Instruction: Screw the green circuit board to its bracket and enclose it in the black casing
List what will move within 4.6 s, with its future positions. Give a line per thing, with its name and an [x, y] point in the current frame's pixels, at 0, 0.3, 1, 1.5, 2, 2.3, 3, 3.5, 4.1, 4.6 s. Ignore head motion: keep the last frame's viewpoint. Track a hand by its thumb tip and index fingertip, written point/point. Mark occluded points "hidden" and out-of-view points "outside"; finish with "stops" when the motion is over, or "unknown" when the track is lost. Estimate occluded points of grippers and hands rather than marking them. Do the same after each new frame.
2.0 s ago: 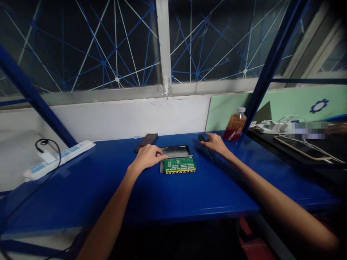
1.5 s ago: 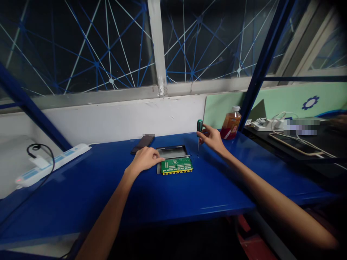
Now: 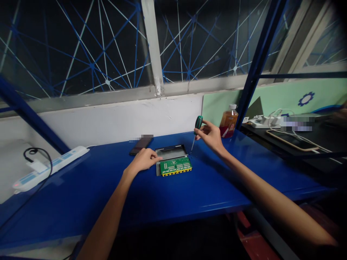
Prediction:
green and black screwdriver: [197, 128] [193, 130] [190, 132] [188, 136] [186, 137] [185, 138] [184, 139] [189, 132] stops
left hand: [161, 158]/[156, 164] [169, 154]/[169, 155] [179, 165]/[177, 159] [181, 168]/[178, 161] [179, 166]/[178, 161] [180, 166]/[178, 162] [179, 165]/[177, 162] [182, 161]/[180, 160] [181, 159]/[181, 159] [182, 161]/[179, 162]
right hand: [196, 129]/[198, 120] [192, 131]/[195, 121] [188, 135]/[192, 122] [186, 139]/[189, 125] [185, 141]/[187, 126] [185, 143]/[185, 128] [184, 144]/[184, 129] [188, 136]/[191, 121] stops

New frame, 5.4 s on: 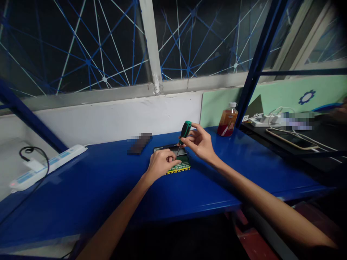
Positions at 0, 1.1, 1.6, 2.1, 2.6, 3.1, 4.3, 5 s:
left hand: [181, 161]/[174, 162] [184, 173]/[181, 158] [184, 172]/[181, 158] [184, 172]/[180, 158] [184, 172]/[181, 159] [186, 150]/[183, 152] [183, 151]/[188, 153] [184, 150]/[186, 151]

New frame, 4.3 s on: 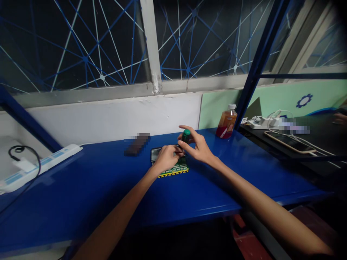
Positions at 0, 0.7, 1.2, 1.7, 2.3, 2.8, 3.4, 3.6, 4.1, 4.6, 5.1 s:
right hand: [180, 144]/[179, 127] [180, 143]/[179, 129] [181, 142]/[180, 128] [181, 143]/[179, 128] [180, 143]/[180, 129] [180, 144]/[179, 129] [181, 144]/[180, 129] [181, 143]/[180, 129] [182, 144]/[179, 130] [180, 144]/[179, 133] [179, 145]/[182, 141]

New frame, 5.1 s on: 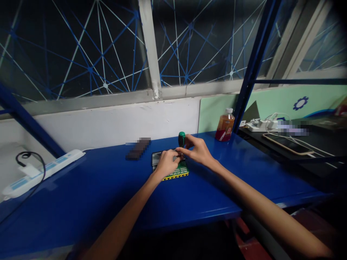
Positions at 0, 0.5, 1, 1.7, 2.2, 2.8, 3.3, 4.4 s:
green and black screwdriver: [182, 143] [181, 142] [180, 143] [192, 136] [191, 139] [192, 135] [192, 135] [194, 133]
left hand: [181, 157]/[185, 158] [180, 157]/[186, 157] [181, 157]/[185, 157] [181, 161]/[189, 159] [182, 161]/[188, 159] [184, 164]/[188, 159] [186, 162]/[186, 163] [184, 156]/[184, 159]
right hand: [179, 149]/[182, 145] [181, 147]/[178, 137] [179, 148]/[179, 139] [190, 140]/[190, 130] [191, 143]/[189, 133] [191, 138]/[191, 132] [190, 137]/[191, 132] [191, 135]/[193, 127]

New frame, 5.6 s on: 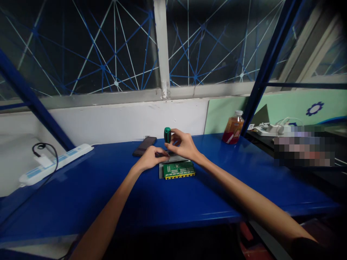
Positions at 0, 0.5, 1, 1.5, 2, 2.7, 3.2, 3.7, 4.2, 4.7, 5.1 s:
right hand: [168, 144]/[167, 133] [168, 148]/[166, 137] [168, 149]/[166, 137] [166, 149]/[165, 138] [167, 149]/[166, 141] [163, 151]/[166, 145] [166, 150]/[164, 141] [166, 151]/[165, 143] [165, 151]/[165, 144] [167, 150]/[164, 141] [165, 151]/[165, 144]

